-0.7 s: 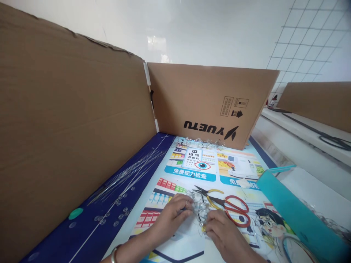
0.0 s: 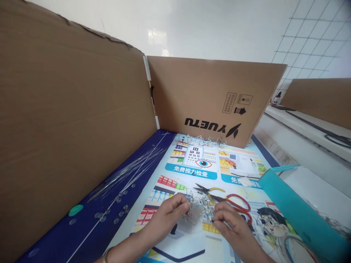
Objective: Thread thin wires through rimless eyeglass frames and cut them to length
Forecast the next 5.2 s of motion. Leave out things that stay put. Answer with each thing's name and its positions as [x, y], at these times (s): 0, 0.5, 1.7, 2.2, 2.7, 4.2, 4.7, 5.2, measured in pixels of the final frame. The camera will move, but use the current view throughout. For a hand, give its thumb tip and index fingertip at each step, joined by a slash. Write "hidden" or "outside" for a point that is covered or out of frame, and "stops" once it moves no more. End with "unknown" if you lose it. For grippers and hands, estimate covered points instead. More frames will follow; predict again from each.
left hand: [189, 203]/[187, 212] [187, 211]/[186, 204] [195, 219]/[197, 219] [195, 220]/[197, 223] [195, 218]/[196, 221] [185, 224]/[197, 221] [185, 224]/[198, 219] [188, 226]/[200, 225]
right hand: [216, 220]/[217, 226] [216, 218]/[218, 228] [209, 222]/[211, 229] [208, 222]/[209, 228] [208, 229]/[201, 229] [207, 220]/[200, 222] [205, 221]/[200, 225] [206, 219]/[200, 225]

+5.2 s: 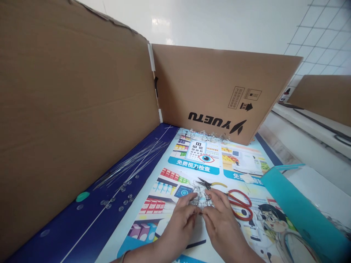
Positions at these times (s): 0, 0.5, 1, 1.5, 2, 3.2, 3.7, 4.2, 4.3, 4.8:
bundle of clear pieces and silver wire: [201, 201] [202, 201] [201, 199] [203, 199] [203, 200] [204, 203] [201, 207] [200, 212] stops
left hand: [191, 217]/[203, 217] [198, 216]/[201, 219] [194, 214]/[203, 217] [193, 211]/[203, 214] [193, 212]/[205, 214] [192, 218]/[195, 222] [198, 220]/[198, 227] [193, 214]/[194, 222] [192, 214]/[193, 223] [195, 220]/[202, 226]
right hand: [209, 212]/[202, 218] [209, 215]/[205, 217] [209, 214]/[202, 213] [210, 213]/[202, 213] [210, 214]/[203, 219] [214, 214]/[208, 216] [214, 219]/[206, 220] [210, 219]/[209, 226] stops

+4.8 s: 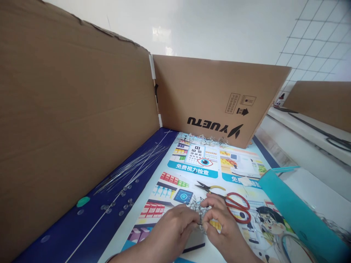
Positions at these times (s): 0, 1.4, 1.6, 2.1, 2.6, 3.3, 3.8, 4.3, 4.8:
bundle of clear pieces and silver wire: [199, 214] [195, 207] [195, 208] [197, 215] [196, 213] [196, 214] [195, 215] [196, 220] [190, 234]
left hand: [194, 221]/[200, 227] [194, 222]/[197, 227] [192, 220]/[195, 226] [191, 217]/[195, 223] [192, 221]/[198, 225] [189, 220]/[193, 227] [189, 224]/[192, 233] [190, 221]/[194, 225] [195, 216]/[190, 215]
right hand: [210, 221]/[206, 227] [204, 230]/[193, 223] [201, 222]/[194, 220] [208, 220]/[203, 222] [207, 222]/[202, 224] [204, 219]/[198, 221] [204, 221]/[197, 223] [208, 219]/[201, 222] [205, 222]/[201, 226]

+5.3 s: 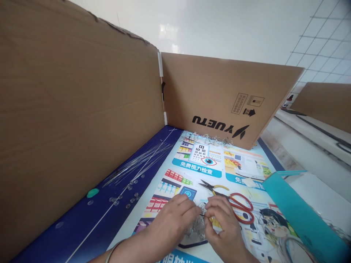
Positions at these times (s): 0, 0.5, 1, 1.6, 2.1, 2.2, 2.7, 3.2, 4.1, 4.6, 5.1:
bundle of clear pieces and silver wire: [197, 226] [198, 223] [198, 227] [195, 230] [198, 231] [199, 231] [197, 233] [198, 233] [198, 234] [198, 231] [198, 228]
left hand: [191, 215]/[201, 214] [181, 221]/[189, 223] [200, 224]/[201, 234] [201, 215]/[200, 218] [201, 218]/[201, 223] [201, 217]/[200, 223] [198, 218]/[196, 224] [196, 218]/[193, 224] [195, 219]/[193, 225] [192, 217]/[190, 224] [194, 215]/[192, 222]
right hand: [212, 217]/[208, 220] [213, 218]/[209, 219] [207, 223]/[206, 225] [209, 223]/[207, 225] [209, 221]/[206, 221] [209, 220]/[206, 221] [208, 220]/[201, 218] [207, 219]/[202, 221] [207, 221]/[205, 222] [209, 220]/[205, 221] [206, 219]/[201, 216]

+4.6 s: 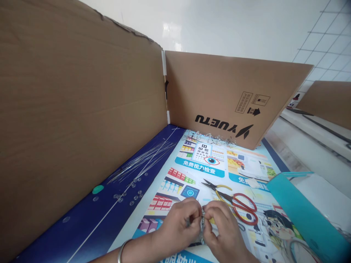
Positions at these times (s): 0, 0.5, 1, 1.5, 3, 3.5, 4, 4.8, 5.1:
left hand: [195, 216]/[194, 223] [197, 214]/[196, 221] [198, 220]/[199, 225] [196, 220]/[195, 225] [198, 219]/[197, 225] [197, 209]/[195, 216] [201, 220]/[202, 227] [205, 211]/[202, 225] [206, 215]/[204, 222]
right hand: [212, 220]/[209, 221] [209, 219]/[205, 215] [211, 222]/[204, 224] [213, 224]/[209, 231] [214, 214]/[211, 217] [209, 211]/[203, 208] [213, 211]/[204, 200] [207, 215]/[207, 217] [210, 214]/[209, 222]

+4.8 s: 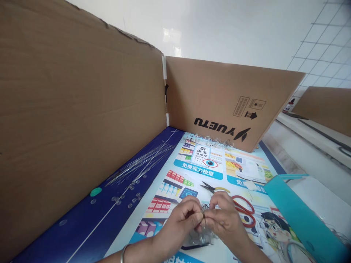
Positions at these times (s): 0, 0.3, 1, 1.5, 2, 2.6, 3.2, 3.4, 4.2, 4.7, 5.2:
bundle of clear pieces and silver wire: [201, 233] [200, 231] [204, 222] [210, 231] [210, 227] [208, 221] [210, 218] [205, 213] [202, 209] [202, 210] [204, 206]
short thin wire piece: hidden hidden hidden hidden [216, 216] hidden hidden hidden hidden [221, 199] [219, 214]
left hand: [203, 212]/[200, 226] [204, 216]/[202, 223] [203, 229]/[210, 218] [201, 228]/[206, 225] [202, 224]/[204, 219] [200, 221]/[204, 217] [204, 221]/[210, 215] [199, 208]/[207, 203] [195, 202]/[199, 198] [196, 205]/[199, 202] [195, 201]/[195, 199]
right hand: [205, 217]/[205, 219] [208, 216]/[207, 223] [213, 217]/[210, 224] [218, 219]/[218, 228] [229, 213]/[232, 222] [226, 210]/[231, 219] [216, 213]/[219, 219] [216, 210]/[218, 215] [216, 210]/[218, 216] [230, 208]/[227, 215] [249, 232]/[242, 234]

